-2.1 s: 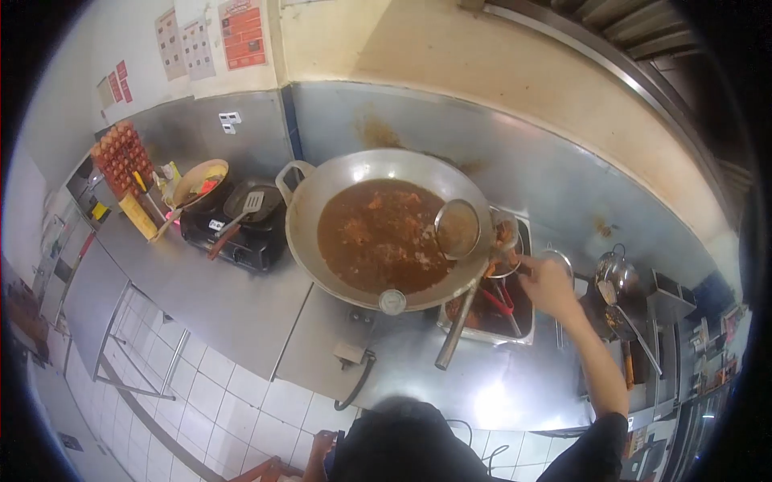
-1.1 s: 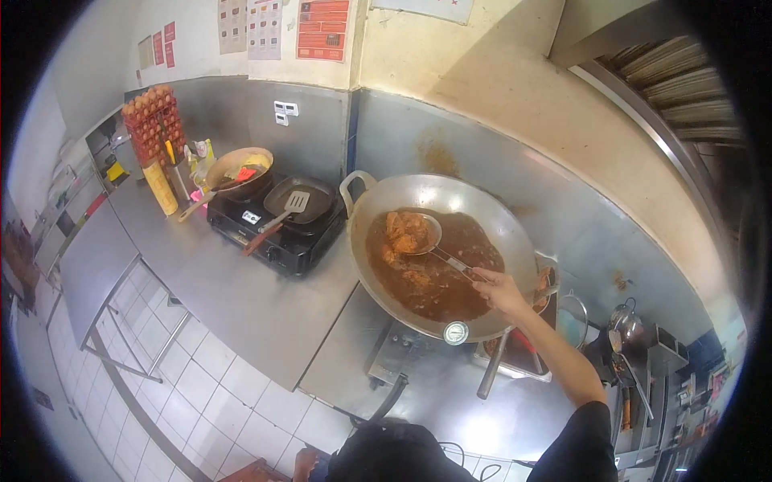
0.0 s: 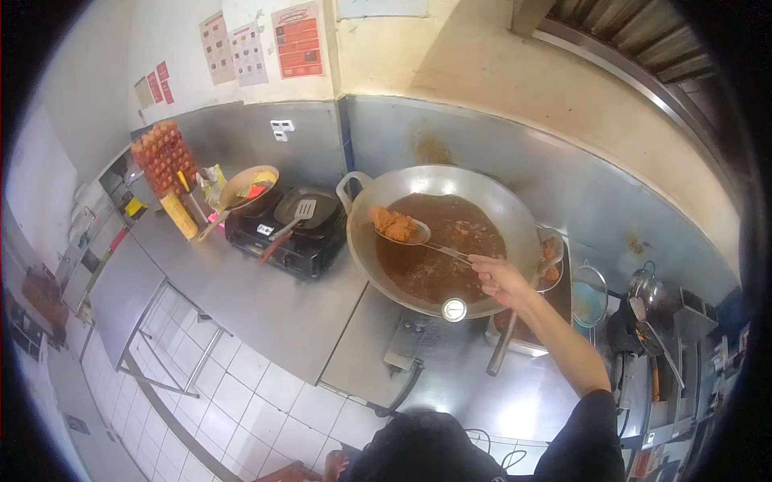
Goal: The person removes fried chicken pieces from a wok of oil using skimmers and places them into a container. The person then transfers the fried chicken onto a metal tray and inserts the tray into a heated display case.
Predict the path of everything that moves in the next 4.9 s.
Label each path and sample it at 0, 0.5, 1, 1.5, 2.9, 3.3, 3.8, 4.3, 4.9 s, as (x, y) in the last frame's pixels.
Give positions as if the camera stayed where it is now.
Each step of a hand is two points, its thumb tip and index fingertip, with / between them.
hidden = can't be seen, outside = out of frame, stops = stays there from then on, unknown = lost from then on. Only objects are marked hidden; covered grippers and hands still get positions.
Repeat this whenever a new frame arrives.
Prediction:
fine mesh skimmer with wire handle: (414, 233) (487, 231) (580, 235) (622, 254) (585, 252) (602, 239) (595, 236) (598, 241) (606, 248)
large strainer with thick steel handle: (521, 304) (521, 304) (521, 304) (521, 304) (552, 286) (550, 285) (548, 287) stops
scoop of fried chicken pieces: (393, 224) (460, 219) (544, 212) (600, 241) (601, 258) (597, 257) (595, 257) stops
left hand: (346, 450)/(346, 453) (359, 450)/(358, 452) (382, 452)/(378, 449) (455, 397)/(467, 401) (497, 362)/(499, 364) (494, 361)/(498, 361) stops
right hand: (477, 267)/(470, 258) (534, 289)/(529, 274) (619, 300)/(613, 285) (642, 299)/(640, 287) (590, 308)/(594, 302) (602, 303)/(606, 299) (609, 305)/(613, 299) (612, 305)/(616, 301) (622, 313)/(623, 309)

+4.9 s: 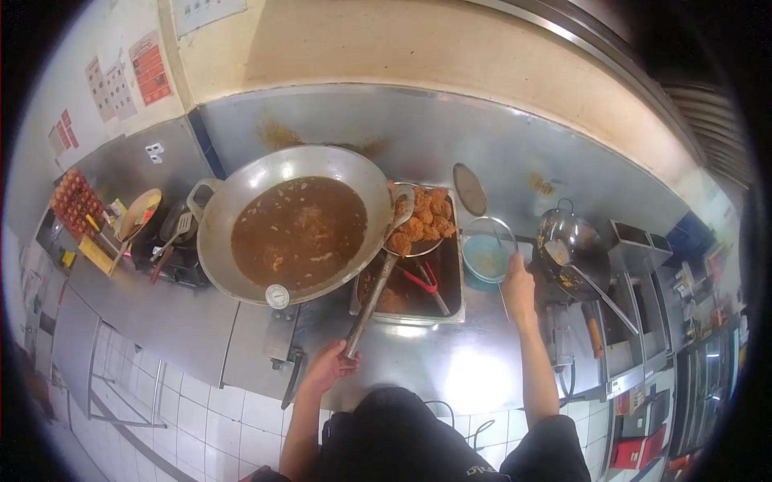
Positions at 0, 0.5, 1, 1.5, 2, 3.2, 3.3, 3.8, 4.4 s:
fine mesh skimmer with wire handle: (470, 193) (436, 139) (307, 197) (276, 234) (249, 256) (370, 157) (410, 160) (462, 238) (439, 252)
scoop of fried chicken pieces: (434, 210) (406, 215) hidden hidden hidden hidden hidden hidden hidden
clump of fried chicken pieces: hidden hidden hidden (257, 247) (228, 264) (334, 146) (377, 146) (440, 228) (420, 245)
left hand: (340, 341)/(352, 345) (307, 371)/(325, 370) (274, 441)/(278, 442) (262, 455)/(267, 458) (254, 436)/(258, 439) (297, 455)/(300, 456) (306, 457)/(309, 459) (319, 443)/(321, 445) (336, 453)/(339, 453)
right hand: (511, 266)/(513, 261) (507, 241)/(508, 236) (368, 229)/(366, 212) (346, 250)/(346, 238) (320, 268)/(320, 259) (468, 223)/(461, 213) (501, 226)/(494, 216) (518, 275)/(513, 272) (494, 248)/(493, 249)

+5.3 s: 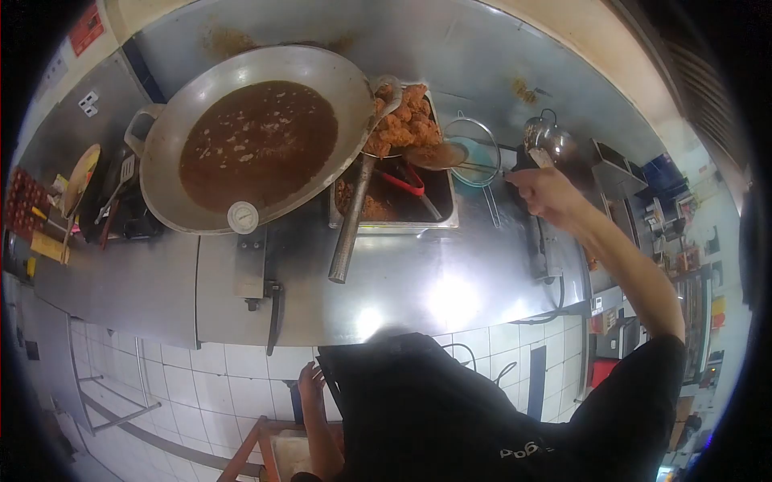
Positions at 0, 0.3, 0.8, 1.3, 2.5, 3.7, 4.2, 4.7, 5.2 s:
fine mesh skimmer with wire handle: (439, 157) (445, 162) (452, 166) (474, 172) (433, 76) (329, 37) (247, 104) (168, 179) (160, 142)
clump of fried chicken pieces: (420, 133) (426, 145) (436, 147) (464, 151) (445, 109) hidden hidden hidden hidden
left hand: (310, 365)/(313, 361) (313, 369)/(315, 366) (307, 371)/(308, 367) (304, 387)/(304, 386) (305, 415)/(302, 409) (298, 390)/(302, 390) (268, 422)/(271, 420) (233, 412)/(236, 412) (226, 394)/(229, 395)
right hand: (515, 178)/(516, 183) (514, 197)/(510, 200) (520, 222)/(514, 216) (542, 235)/(533, 227) (471, 110)/(474, 108) (442, 117)/(434, 108) (331, 120)/(332, 110) (242, 192)/(253, 182) (227, 193)/(242, 181)

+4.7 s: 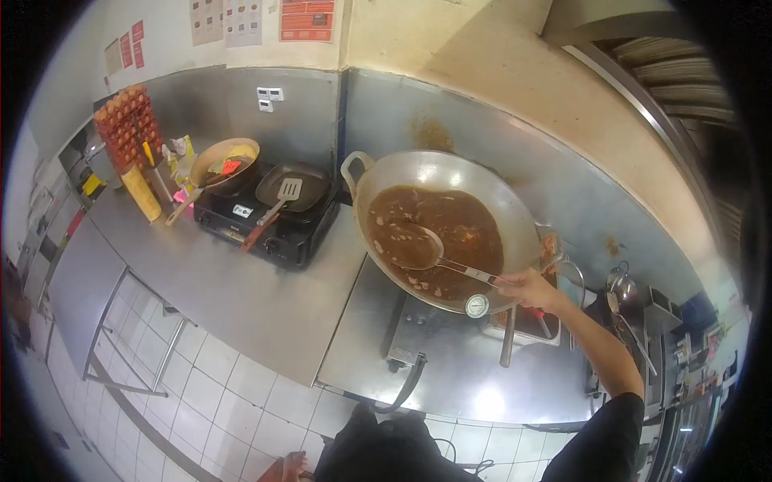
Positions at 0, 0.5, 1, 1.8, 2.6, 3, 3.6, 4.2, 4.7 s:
fine mesh skimmer with wire handle: (416, 247) (431, 216) (514, 219) (430, 231) (416, 196) (450, 197) (498, 240) (413, 225) (430, 207)
small fried chicken piece: hidden hidden hidden hidden hidden hidden hidden (394, 230) (405, 212)
left hand: (305, 451)/(305, 451) (300, 432)/(300, 433) (307, 427)/(307, 429) (302, 440)/(307, 441) (303, 442)/(304, 440) (298, 433)/(300, 433) (306, 427)/(308, 429) (303, 430)/(304, 430) (302, 436)/(304, 439)
right hand: (503, 292)/(499, 286) (505, 291)/(500, 284) (561, 283)/(560, 270) (472, 273)/(472, 265) (480, 254)/(473, 244) (514, 268)/(514, 257) (536, 291)/(538, 282) (473, 277)/(472, 264) (483, 263)/(485, 247)

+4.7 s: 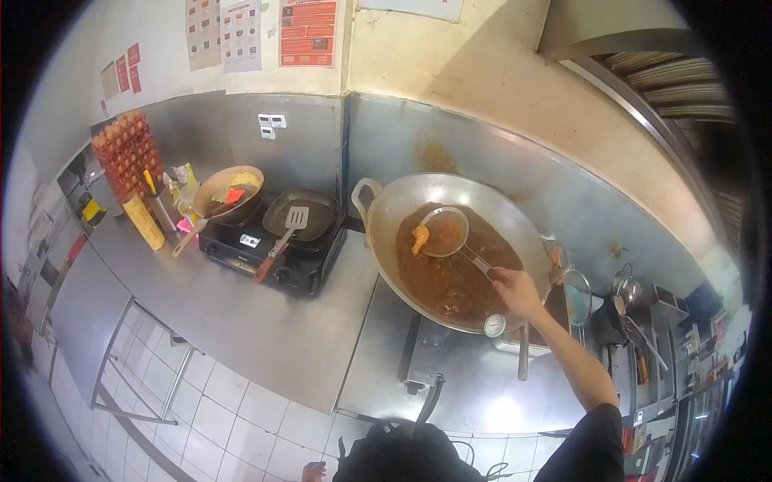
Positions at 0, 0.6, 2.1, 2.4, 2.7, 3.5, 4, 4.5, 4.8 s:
fine mesh skimmer with wire handle: (444, 233) (486, 223) (583, 322) (576, 322) (587, 312) (487, 230) (435, 269) (435, 258) (508, 235)
left hand: (322, 461)/(324, 464) (324, 455)/(325, 458) outside outside (375, 469)/(373, 469) (328, 473)/(326, 473) (329, 476)/(328, 477) (323, 475)/(323, 476) (329, 472)/(330, 475)
right hand: (498, 284)/(499, 268) (534, 289)/(533, 279) (601, 390)/(602, 372) (592, 395)/(597, 377) (601, 386)/(608, 370) (545, 278)/(539, 264) (514, 306)/(507, 292) (520, 307)/(514, 294) (561, 293)/(560, 274)

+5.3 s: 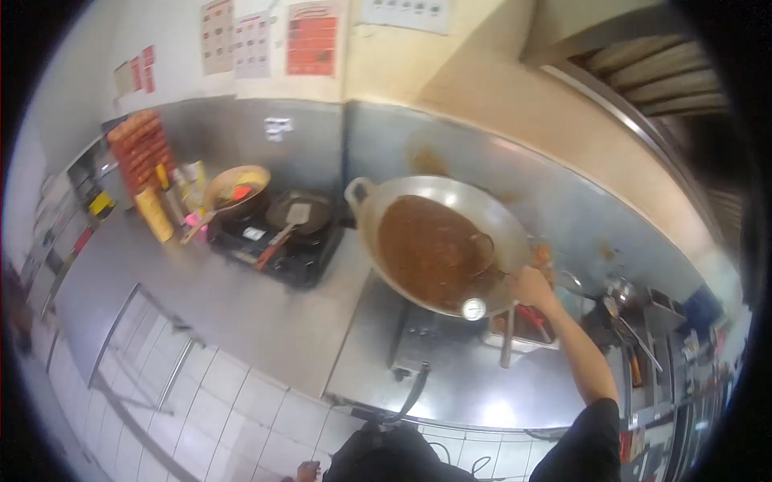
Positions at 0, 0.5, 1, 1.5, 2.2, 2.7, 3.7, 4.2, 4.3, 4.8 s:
fine mesh skimmer with wire handle: (480, 254) (421, 254) (427, 247) (471, 241) (503, 235) (468, 225) (444, 209) (493, 254) (475, 259) (413, 249)
small fried chicken piece: hidden (407, 243) (409, 235) (451, 236) hidden hidden hidden hidden hidden (398, 243)
left hand: (316, 462)/(317, 465) (314, 475)/(315, 477) (307, 460)/(308, 462) (312, 465)/(311, 468) (311, 460)/(314, 464) (314, 462)/(315, 465) (307, 451)/(307, 454) (315, 466)/(312, 464) (317, 466)/(313, 464) (310, 467)/(305, 463)
right hand: (515, 284)/(516, 281) (485, 288)/(482, 276) (489, 287)/(489, 274) (519, 286)/(519, 269) (542, 278)/(541, 269) (510, 263)/(510, 251) (513, 264)/(510, 254) (525, 289)/(526, 280) (510, 292)/(509, 284) (479, 290)/(477, 279)

